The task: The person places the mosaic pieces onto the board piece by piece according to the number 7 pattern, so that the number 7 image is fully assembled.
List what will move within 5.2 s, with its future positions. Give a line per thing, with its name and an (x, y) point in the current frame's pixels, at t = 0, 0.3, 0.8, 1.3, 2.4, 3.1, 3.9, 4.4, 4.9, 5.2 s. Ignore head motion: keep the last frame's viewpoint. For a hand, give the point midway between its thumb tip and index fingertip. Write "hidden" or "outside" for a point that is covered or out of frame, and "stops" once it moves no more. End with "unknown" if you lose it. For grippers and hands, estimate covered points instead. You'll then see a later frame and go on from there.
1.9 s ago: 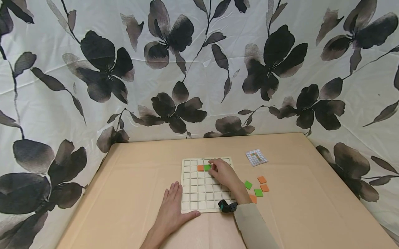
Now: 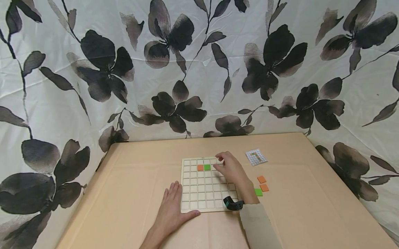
right hand: (213, 162) (214, 162) (219, 164) (226, 166) (241, 166) (249, 168) (257, 172) (259, 176) (260, 179) (260, 180)

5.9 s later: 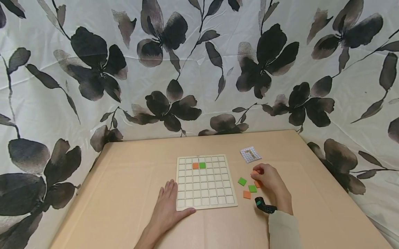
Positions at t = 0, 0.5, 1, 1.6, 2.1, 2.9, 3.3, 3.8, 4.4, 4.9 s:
orange square mosaic tile: (256, 173) (255, 172) (255, 171) (253, 169) (252, 167) (249, 166) (248, 166) (247, 165) (245, 165) (244, 165)
right hand: (252, 174) (253, 174) (253, 172) (253, 170) (252, 169) (249, 167) (249, 167) (247, 166) stops

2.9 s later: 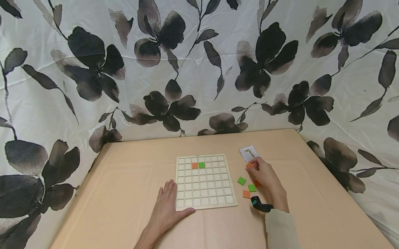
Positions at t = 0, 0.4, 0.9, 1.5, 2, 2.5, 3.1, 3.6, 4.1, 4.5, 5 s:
orange square mosaic tile: (249, 166) (248, 165) (246, 165) (244, 165) (243, 164) (241, 165) (239, 165) (238, 166) (237, 166) (236, 166) (232, 165)
right hand: (249, 167) (248, 167) (247, 166) (245, 166) (244, 167) (241, 166) (239, 167) (238, 167) (237, 168) (236, 168) (233, 167)

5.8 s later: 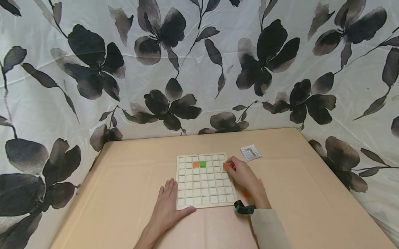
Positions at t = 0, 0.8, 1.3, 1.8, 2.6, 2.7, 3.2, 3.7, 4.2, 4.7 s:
orange square mosaic tile: (226, 166) (216, 164) (211, 164) stops
right hand: (226, 166) (216, 164) (211, 163) (209, 163) (208, 163) (208, 163) (207, 165) (209, 170) (209, 172) (214, 169)

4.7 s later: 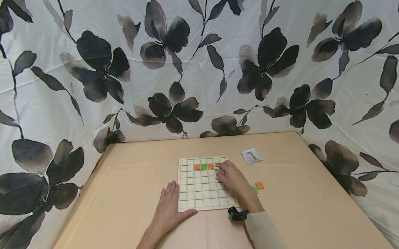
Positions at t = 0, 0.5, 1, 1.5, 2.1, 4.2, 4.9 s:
right hand: (215, 171) (223, 168) (230, 167) (234, 170) (236, 175) (239, 181) (239, 181)

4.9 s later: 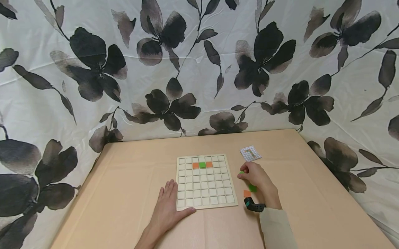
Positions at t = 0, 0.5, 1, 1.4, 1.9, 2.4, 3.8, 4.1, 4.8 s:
green square mosaic tile: (242, 173) (242, 172) (242, 171) (242, 171) (242, 170) (242, 170) (241, 167) (240, 167) (234, 166)
right hand: (239, 175) (239, 174) (239, 174) (239, 174) (240, 172) (239, 172) (238, 168) (238, 168) (234, 167)

